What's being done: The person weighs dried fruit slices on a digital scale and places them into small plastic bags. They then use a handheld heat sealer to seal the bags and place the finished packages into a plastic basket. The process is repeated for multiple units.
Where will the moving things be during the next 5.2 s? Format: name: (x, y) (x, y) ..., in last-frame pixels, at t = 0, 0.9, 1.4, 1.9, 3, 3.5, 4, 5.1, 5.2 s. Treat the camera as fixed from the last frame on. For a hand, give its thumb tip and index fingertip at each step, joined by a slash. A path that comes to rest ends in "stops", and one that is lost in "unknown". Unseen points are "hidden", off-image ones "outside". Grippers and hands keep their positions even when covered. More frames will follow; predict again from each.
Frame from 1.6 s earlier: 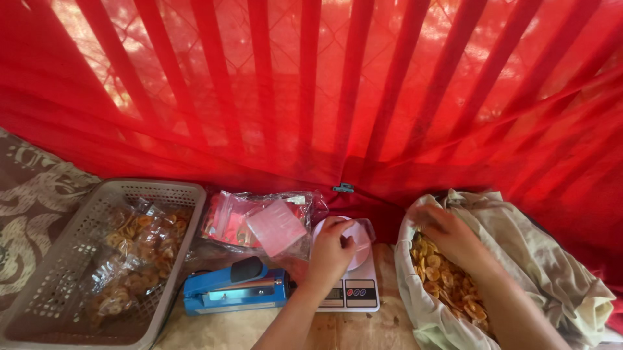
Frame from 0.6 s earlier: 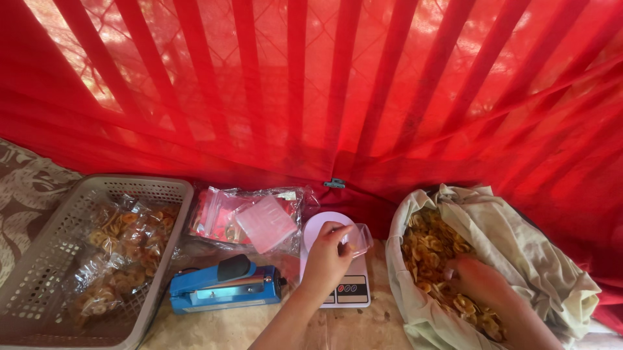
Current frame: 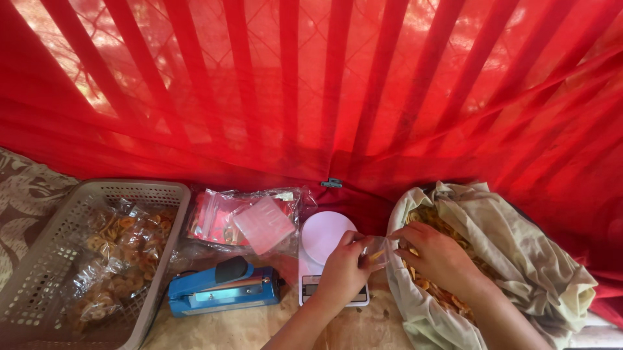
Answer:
small clear plastic bag: (373, 254) (365, 250) (368, 254) (371, 252) (379, 257) (382, 257) (376, 254) (390, 257) (391, 254)
left hand: (373, 262)/(372, 242) (357, 254)/(361, 237) (362, 259)/(367, 243) (363, 258)/(368, 239) (371, 260)/(375, 242) (372, 263)/(377, 245) (368, 258)/(372, 240) (380, 261)/(384, 243) (381, 257)/(386, 239)
right hand: (399, 253)/(398, 241) (433, 263)/(432, 253) (424, 269)/(425, 266) (426, 254)/(422, 244) (421, 250)/(418, 244) (440, 267)/(438, 264) (439, 257)/(433, 246) (457, 274)/(450, 268) (461, 277)/(453, 272)

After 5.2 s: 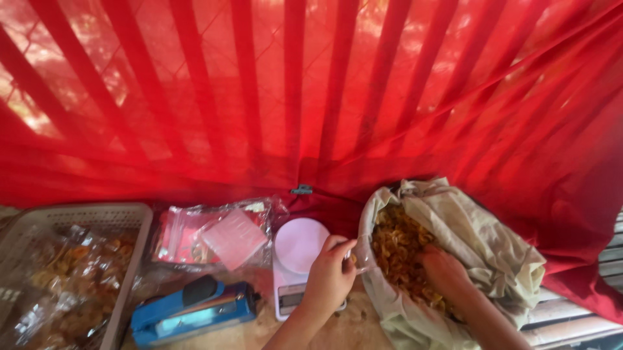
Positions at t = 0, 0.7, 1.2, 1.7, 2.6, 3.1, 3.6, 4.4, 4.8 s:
right hand: (427, 271)/(420, 267) (395, 249)/(400, 245) (430, 302)/(424, 275) (428, 260)/(423, 250) (400, 265)/(406, 261) (399, 254)/(400, 250) (410, 261)/(408, 254) (400, 261)/(404, 258) (387, 248)/(387, 242)

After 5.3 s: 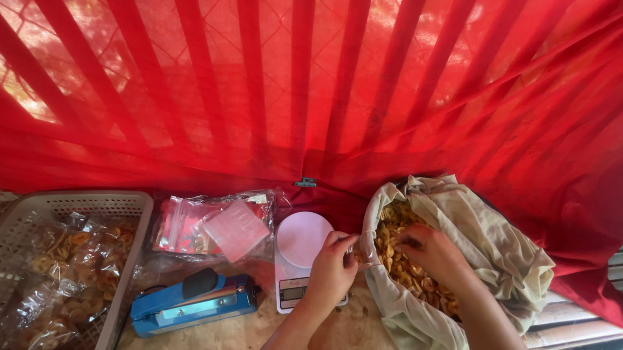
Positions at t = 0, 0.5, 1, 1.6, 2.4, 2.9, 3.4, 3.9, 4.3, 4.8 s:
left hand: (352, 257)/(356, 237) (346, 255)/(350, 235) (343, 249)/(345, 232) (348, 251)/(348, 235) (345, 254)/(348, 236) (361, 263)/(366, 244) (347, 257)/(352, 238) (348, 253)/(355, 235) (342, 252)/(349, 232) (354, 258)/(360, 241)
right hand: (400, 251)/(401, 242) (367, 244)/(362, 236) (422, 260)/(413, 248) (416, 261)/(411, 251) (419, 258)/(409, 248) (412, 256)/(404, 243) (410, 270)/(410, 262) (383, 246)/(376, 237) (411, 263)/(413, 256) (408, 256)/(401, 248)

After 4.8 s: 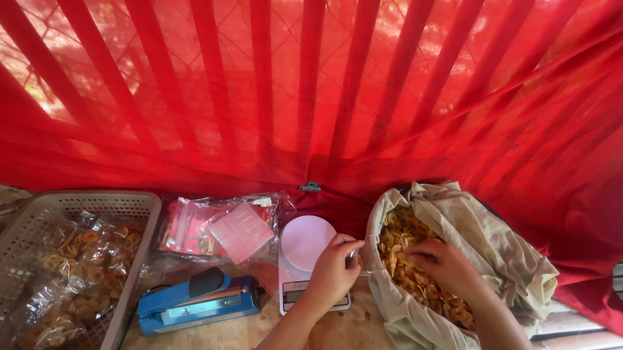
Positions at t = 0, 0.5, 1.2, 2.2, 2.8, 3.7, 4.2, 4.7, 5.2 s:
small clear plastic bag: (365, 258) (358, 254) (365, 260) (357, 256) (355, 255) (356, 256) (347, 252) (331, 252) (323, 226)
left hand: (356, 260)/(363, 243) (351, 258)/(357, 239) (357, 262)/(363, 244) (349, 258)/(356, 239) (347, 260)/(352, 240) (347, 260)/(353, 241) (337, 253)/(346, 236) (321, 247)/(334, 236) (311, 230)/(327, 221)
right hand: (410, 259)/(404, 251) (407, 276)/(406, 269) (405, 253)/(405, 247) (424, 269)/(415, 259) (434, 250)/(427, 247) (417, 250)/(408, 245) (359, 244)/(352, 232) (350, 249)/(346, 244) (343, 235)/(338, 229)

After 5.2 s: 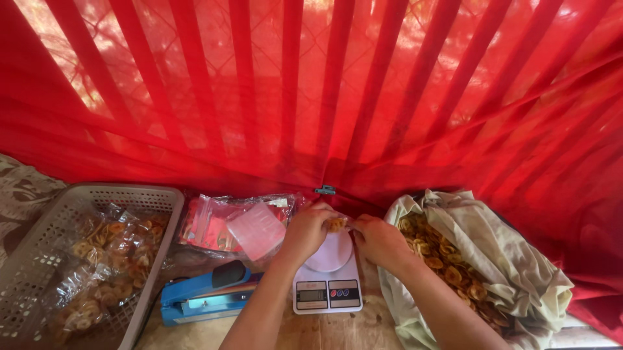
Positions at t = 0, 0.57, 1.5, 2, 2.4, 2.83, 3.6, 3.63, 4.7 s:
small clear plastic bag: (335, 224) (330, 243) (326, 244) (326, 244) (333, 246) (329, 235) (340, 236) stops
left hand: (323, 226)/(339, 218) (325, 259)/(330, 254) (282, 257)/(276, 250) (336, 279)/(341, 268) (331, 250)/(341, 236) (323, 236)/(335, 226) (331, 232)/(337, 214) (331, 232)/(337, 215) (333, 236)/(339, 219)
right hand: (354, 232)/(349, 227) (415, 254)/(410, 247) (452, 284)/(448, 274) (445, 292)/(444, 287) (394, 259)/(390, 253) (336, 239)/(334, 233) (430, 285)/(433, 278) (428, 284)/(431, 276) (402, 234)/(399, 228)

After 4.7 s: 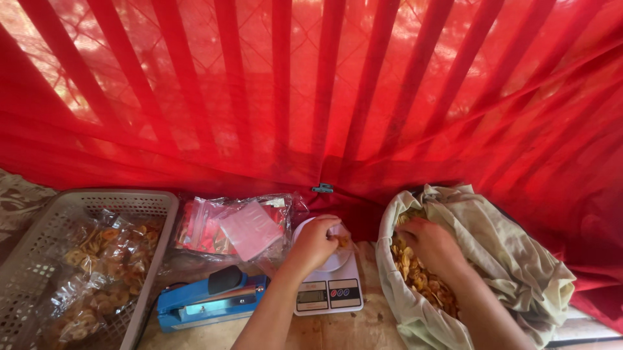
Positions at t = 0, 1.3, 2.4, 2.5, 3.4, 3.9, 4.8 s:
small clear plastic bag: (340, 239) (336, 239) (332, 239) (331, 236) (333, 241) (331, 240) (320, 242)
dried fruit slice: hidden hidden (357, 314) (357, 314) (336, 243) hidden hidden
left hand: (333, 238)/(340, 220) (331, 237)/(337, 219) (324, 235)/(332, 220) (323, 233)/(332, 216) (327, 242)/(335, 224) (322, 248)/(338, 234) (267, 253)/(260, 230)
right hand: (403, 235)/(400, 229) (443, 275)/(440, 267) (359, 271)/(356, 267) (360, 301)/(356, 296) (349, 251)/(347, 246) (342, 252)/(336, 241) (382, 259)/(378, 252)

